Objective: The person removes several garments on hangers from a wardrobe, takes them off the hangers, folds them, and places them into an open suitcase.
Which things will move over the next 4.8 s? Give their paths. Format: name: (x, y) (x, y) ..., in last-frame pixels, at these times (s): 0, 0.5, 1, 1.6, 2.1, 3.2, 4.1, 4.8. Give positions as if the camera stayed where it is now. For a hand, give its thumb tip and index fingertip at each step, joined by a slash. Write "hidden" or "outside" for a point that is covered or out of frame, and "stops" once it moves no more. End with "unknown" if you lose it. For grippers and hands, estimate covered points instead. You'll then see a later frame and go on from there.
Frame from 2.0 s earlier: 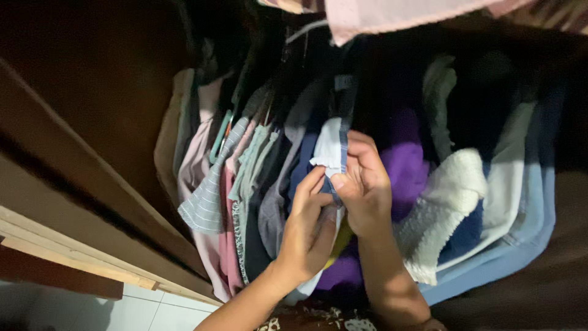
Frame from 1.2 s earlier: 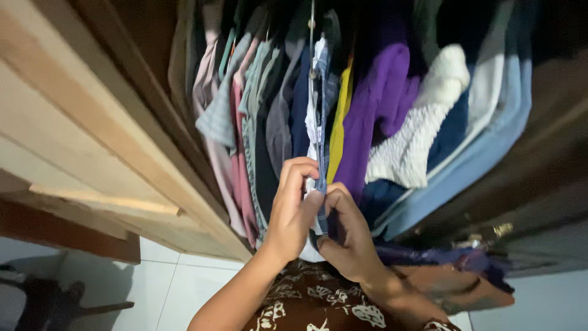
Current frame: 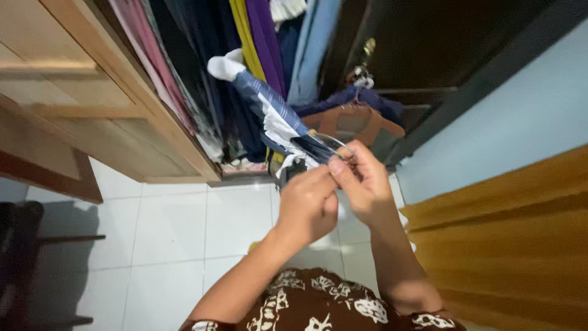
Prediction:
blue striped dress with white collar on hanger: (280, 124) (314, 166) (338, 190) (354, 168) (349, 144) (346, 165) (349, 182) (347, 184)
left hand: (329, 192)/(343, 179) (350, 192)/(352, 184) (394, 227)/(385, 221) (358, 150)/(359, 143) (345, 171)/(326, 145) (364, 175)/(358, 155) (355, 147)/(346, 140) (343, 143)/(337, 140)
right hand: (334, 163)/(334, 165) (402, 175)/(406, 182) (431, 183)/(434, 192) (421, 149)/(422, 161) (454, 139)/(446, 162) (407, 141)/(407, 139) (393, 147)/(389, 149) (387, 143)/(386, 140)

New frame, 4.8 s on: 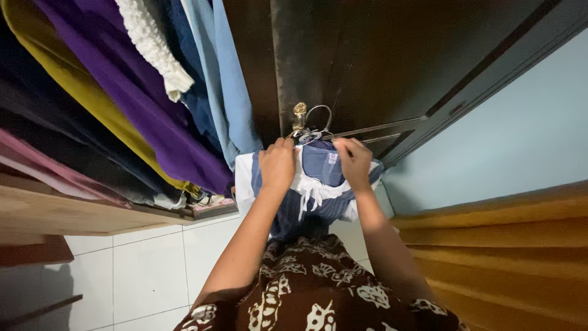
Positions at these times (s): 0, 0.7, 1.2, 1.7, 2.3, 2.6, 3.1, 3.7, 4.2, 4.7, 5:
blue striped dress with white collar on hanger: (311, 188) (282, 186) stops
left hand: (296, 151)/(290, 148) (291, 181)/(269, 149) (279, 230)/(254, 200) (258, 267)/(233, 232) (187, 281)/(152, 250) (127, 252)/(86, 219) (70, 199)/(41, 163) (25, 125)/outside (10, 80)/outside (4, 75)/outside (17, 74)/(4, 47)
right hand: (337, 143)/(336, 140) (289, 169)/(297, 142) (274, 223)/(277, 195) (253, 261)/(254, 232) (181, 276)/(181, 243) (129, 236)/(128, 202) (76, 169)/(75, 136) (55, 105)/(43, 71) (35, 86)/(19, 50) outside outside

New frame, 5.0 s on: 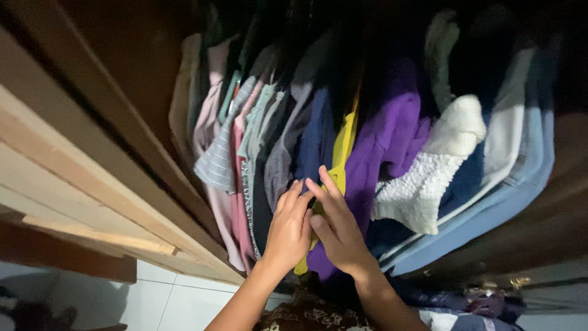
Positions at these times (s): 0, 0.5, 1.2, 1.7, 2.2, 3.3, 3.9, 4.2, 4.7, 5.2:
grey-green denim overalls: hidden hidden hidden hidden hidden (296, 170) (335, 216) (343, 221) (326, 198) (323, 209)
left hand: (308, 213)/(311, 190) (377, 240)/(383, 209) (436, 258)/(435, 215) (411, 254)/(411, 214) (429, 297)/(456, 267) (307, 252)/(286, 232) (298, 245)/(279, 216) (297, 241)/(289, 227) (323, 261)/(325, 248) (306, 255)/(299, 238)
right hand: (314, 215)/(311, 181) (408, 237)/(429, 215) (412, 274)/(408, 249) (421, 263)/(448, 241) (357, 277)/(382, 245) (328, 288)/(330, 256) (362, 252)/(364, 212) (373, 248)/(376, 212) (327, 292)/(318, 250) (336, 263)/(337, 218)

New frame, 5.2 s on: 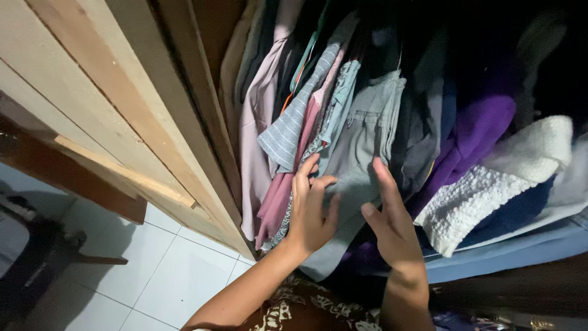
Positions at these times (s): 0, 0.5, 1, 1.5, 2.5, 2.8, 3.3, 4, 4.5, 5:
grey-green denim overalls: (363, 152) (356, 147) (345, 147) (346, 148) (313, 126) (329, 124) (351, 139) (367, 137) (389, 154) (386, 145)
left hand: (336, 196)/(333, 177) (333, 182)/(327, 154) (341, 193)/(336, 163) (335, 193)/(330, 164) (299, 166)/(294, 142) (313, 174)/(311, 159) (360, 209)/(366, 199) (373, 203)/(381, 169) (387, 215)/(399, 187) (386, 206)/(395, 182)
right hand: (364, 208)/(374, 165) (355, 212)/(371, 167) (344, 216)/(358, 170) (344, 213)/(360, 166) (355, 202)/(373, 165) (340, 204)/(342, 162) (352, 202)/(363, 151) (379, 151)/(388, 117) (422, 148)/(425, 113) (415, 148)/(418, 111)

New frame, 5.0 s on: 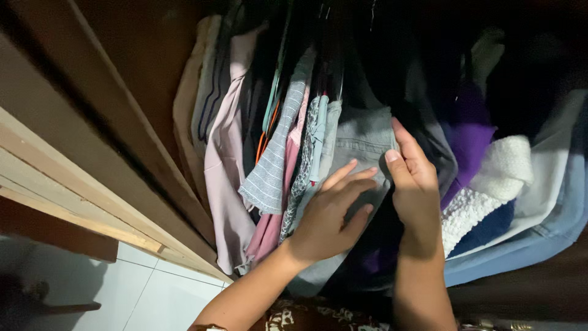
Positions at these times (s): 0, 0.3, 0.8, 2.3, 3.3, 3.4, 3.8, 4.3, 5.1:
grey dress on wire hanger: (328, 143) (328, 143) (328, 143) (329, 139) (320, 237) (326, 252) (334, 300) outside outside
grey-green denim overalls: (363, 152) (355, 146) (337, 130) hidden hidden hidden hidden hidden hidden
left hand: (367, 209)/(374, 185) (364, 199)/(365, 168) (339, 192)/(335, 171) (326, 177)/(319, 151) (306, 238)/(323, 233) (309, 254)/(327, 250) (306, 283)/(322, 276) (378, 321)/(384, 297) outside
right hand: (389, 153)/(390, 119) (372, 157)/(381, 122) (349, 166)/(359, 122) (328, 135)/(330, 97) (322, 239)/(329, 202) (329, 253)/(331, 217) outside outside outside

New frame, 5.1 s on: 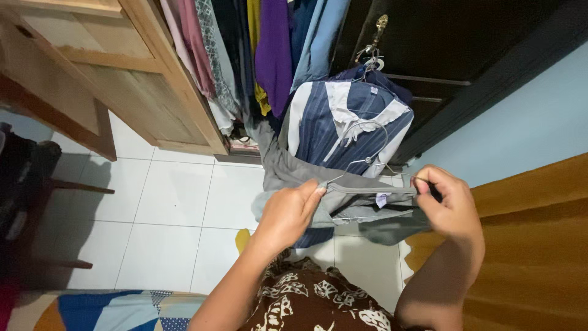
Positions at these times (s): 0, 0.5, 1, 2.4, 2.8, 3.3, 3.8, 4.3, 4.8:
grey dress on wire hanger: (335, 198) (357, 200) (390, 233) (340, 160) (342, 144) (333, 144) (332, 136) stops
left hand: (323, 190)/(311, 198) (368, 202)/(353, 213) (442, 223)/(427, 227) (335, 90)/(326, 95) (341, 67)/(334, 71) (323, 73)/(315, 75) (302, 88)/(287, 57) (241, 129)/(217, 96) (133, 166)/(93, 141)
right hand: (422, 195)/(428, 193) (472, 206)/(482, 202) (548, 287)/(562, 283) (399, 93)/(399, 94) (396, 71)/(396, 73) (370, 66)/(371, 65) (316, 79)/(325, 60) (251, 114)/(252, 92) (137, 152)/(129, 129)

